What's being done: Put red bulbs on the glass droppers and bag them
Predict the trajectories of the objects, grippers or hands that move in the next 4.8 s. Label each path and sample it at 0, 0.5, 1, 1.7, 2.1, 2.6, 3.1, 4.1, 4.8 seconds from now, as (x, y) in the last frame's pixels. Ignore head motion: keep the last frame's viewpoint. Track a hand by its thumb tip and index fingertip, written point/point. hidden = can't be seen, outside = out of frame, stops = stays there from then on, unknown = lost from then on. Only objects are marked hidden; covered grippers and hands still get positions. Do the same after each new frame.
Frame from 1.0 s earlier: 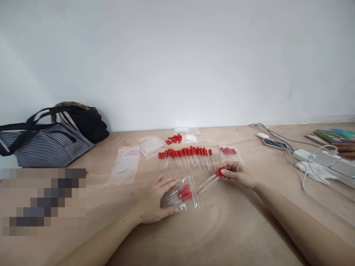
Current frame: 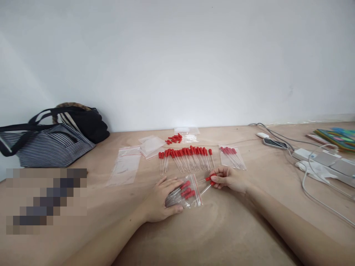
clear zip bag with droppers: (181, 193) (181, 193) (181, 193) (180, 193) (180, 192) (178, 195) (178, 194) (187, 218) (195, 224)
small bunch of red-bulb glass droppers: (204, 185) (196, 189) (196, 187) (198, 191) (195, 191) (189, 194) (185, 195) hidden hidden
left hand: (183, 210)/(186, 183) (183, 210)/(186, 183) (184, 212)/(186, 183) (184, 211)/(186, 182) (183, 207)/(185, 183) (185, 209)/(187, 184) (190, 208)/(190, 184) (182, 185)/(180, 179) (187, 195)/(184, 196)
right hand: (211, 178)/(210, 178) (200, 177)/(205, 176) (200, 174)/(207, 176) (209, 189)/(206, 180) (205, 193)/(204, 184) (200, 200)/(197, 187) (189, 196)/(187, 192) (194, 182)/(198, 186) (192, 187)/(192, 185)

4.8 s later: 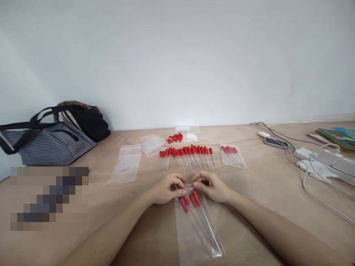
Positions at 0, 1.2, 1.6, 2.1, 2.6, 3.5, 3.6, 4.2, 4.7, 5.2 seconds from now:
clear zip bag with droppers: (196, 222) (192, 228) (192, 228) (193, 228) (191, 227) (182, 213) (177, 206) (178, 196) (180, 193) (185, 190)
left hand: (188, 193)/(185, 194) (197, 198)/(191, 194) (197, 198)/(190, 197) (198, 197)/(191, 196) (194, 193)/(189, 195) (181, 190)/(186, 186) (184, 186)/(189, 187) (189, 218)/(192, 221) (187, 211)/(191, 217) (183, 214)/(183, 220)
right hand: (193, 186)/(193, 184) (193, 192)/(193, 183) (192, 191)/(191, 184) (192, 190)/(191, 185) (192, 189)/(192, 184) (201, 198)/(205, 198) (204, 195)/(208, 196) (204, 196)/(199, 199) (205, 195)/(198, 191) (210, 198)/(204, 204)

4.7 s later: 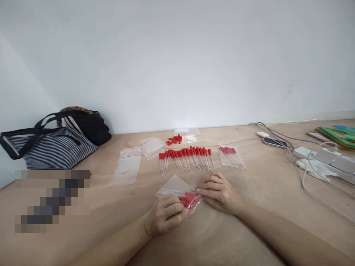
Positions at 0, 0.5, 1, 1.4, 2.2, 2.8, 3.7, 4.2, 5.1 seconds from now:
clear zip bag with droppers: (179, 194) (183, 191) (189, 167) (188, 167) (188, 165) stops
left hand: (185, 212)/(189, 217) (180, 214)/(181, 220) (178, 180)/(180, 183) (185, 179)/(188, 175) (186, 176)/(189, 173) (188, 177)/(187, 175) (178, 174)/(182, 174) (184, 176)/(188, 174) (187, 176)/(190, 175)
right hand: (203, 196)/(196, 192) (208, 199)/(203, 204) (205, 177)/(202, 182) (201, 178)/(200, 180) (196, 178)/(194, 179) (195, 175)/(194, 177) (200, 172)/(197, 174) (199, 174)/(196, 175) (193, 173)/(191, 174)

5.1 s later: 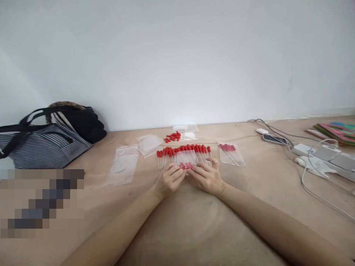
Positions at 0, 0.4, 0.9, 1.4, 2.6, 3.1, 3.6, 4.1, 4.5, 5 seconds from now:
clear zip bag with droppers: (187, 161) (186, 161) (186, 159) (186, 160) (190, 157) (202, 159) (226, 151) stops
clear zip bag: (123, 167) (123, 167) (123, 167) (123, 167) (123, 167) (123, 167) (123, 167) (120, 163) (118, 160) (173, 190)
left hand: (185, 174)/(188, 174) (178, 172)/(183, 170) (182, 174)/(186, 172) (182, 173)/(187, 171) (178, 167)/(184, 168) (184, 151)/(184, 146) (151, 164)/(153, 164) unknown
right hand: (192, 172)/(190, 173) (193, 170)/(190, 170) (191, 171)/(188, 172) (190, 171)/(186, 171) (194, 167)/(197, 150) (211, 160)/(209, 158) (231, 148)/(233, 149) (233, 148)/(235, 144) (228, 149)/(227, 147) (198, 188)/(198, 187)

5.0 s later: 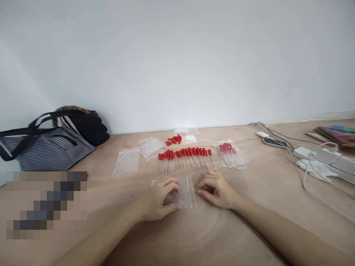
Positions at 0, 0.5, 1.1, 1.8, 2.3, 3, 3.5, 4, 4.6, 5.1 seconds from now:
glass dropper with red bulb: (211, 160) (211, 160) (211, 160) (211, 160) (214, 159) (206, 177) (188, 195) (180, 198) stops
left hand: (180, 209)/(180, 196) (195, 214)/(191, 177) (192, 211)/(188, 172) (193, 215)/(188, 177) (196, 221)/(189, 178) (195, 218)/(187, 177) (194, 217)/(189, 177) stops
right hand: (200, 191)/(200, 190) (196, 196)/(191, 195) (191, 194)/(180, 185) (215, 153)/(214, 151) (210, 152)/(210, 152) (210, 171)/(213, 167) (193, 190)/(197, 187) (193, 187)/(195, 187) (201, 160)/(206, 154) (207, 160)/(210, 155)

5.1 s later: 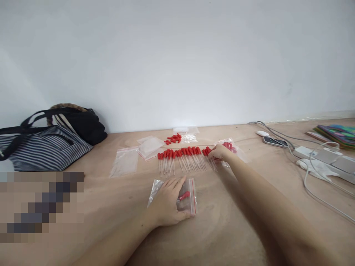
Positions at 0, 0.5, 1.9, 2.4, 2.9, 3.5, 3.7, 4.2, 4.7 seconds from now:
small bunch of red-bulb glass droppers: (211, 159) (215, 159) (197, 193) (190, 195) (182, 199) hidden hidden hidden hidden
pair of red-bulb glass droppers: hidden hidden (208, 160) (208, 160) (208, 160) (208, 159) (209, 159) (216, 160) (209, 180)
left hand: (193, 217)/(189, 178) (194, 217)/(188, 177) (194, 217)/(188, 177) (193, 216)/(189, 177) (193, 216)/(188, 177) (189, 229)/(185, 177) (185, 226)/(183, 178) (187, 219)/(187, 180) (190, 215)/(189, 178)
right hand: (207, 159)/(210, 154) (210, 160)/(212, 159) (205, 176)/(202, 179) (196, 189)/(193, 191) (190, 196)/(189, 201) (208, 159)/(210, 153) (209, 161)/(209, 157) (211, 161)/(214, 162) (206, 177)/(209, 177)

